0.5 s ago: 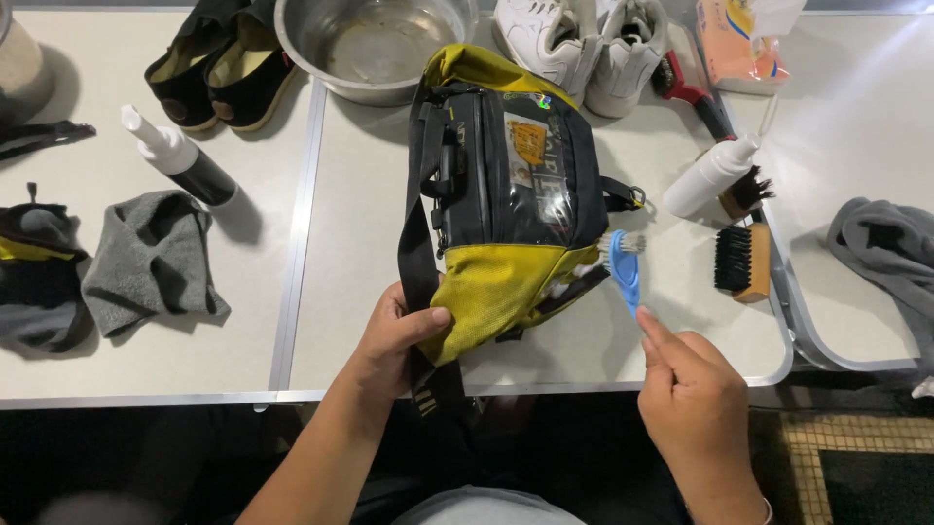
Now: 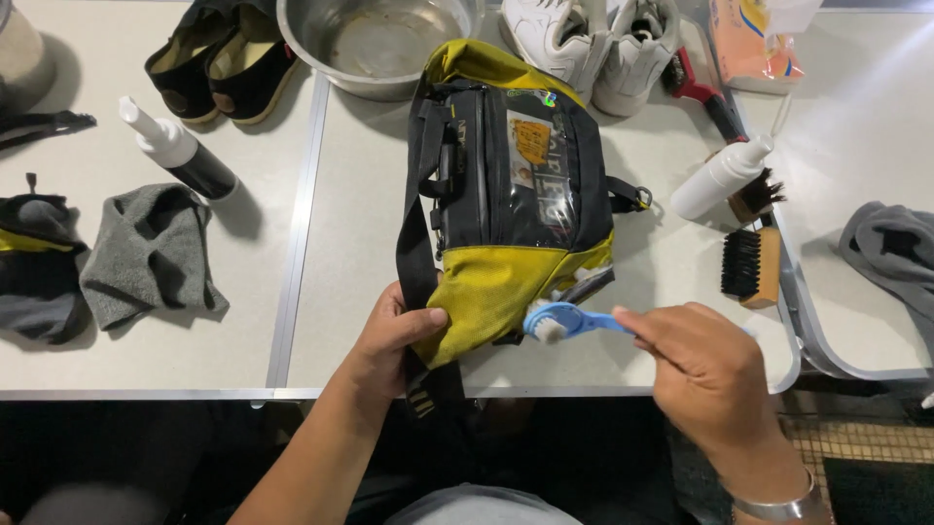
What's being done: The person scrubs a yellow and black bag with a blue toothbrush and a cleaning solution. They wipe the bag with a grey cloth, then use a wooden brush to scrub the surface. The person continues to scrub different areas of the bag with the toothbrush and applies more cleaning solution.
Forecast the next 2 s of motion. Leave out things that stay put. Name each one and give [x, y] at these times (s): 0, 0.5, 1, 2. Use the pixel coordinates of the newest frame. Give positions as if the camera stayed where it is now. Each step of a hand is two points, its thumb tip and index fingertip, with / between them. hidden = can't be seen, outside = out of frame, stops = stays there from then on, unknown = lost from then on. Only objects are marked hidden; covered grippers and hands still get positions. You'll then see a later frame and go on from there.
blue toothbrush: [576, 321] [641, 252] [558, 308] [556, 320]
right hand: [642, 329]/[614, 311] [701, 267]/[683, 250] [627, 312]/[598, 295] [605, 317]/[585, 313]

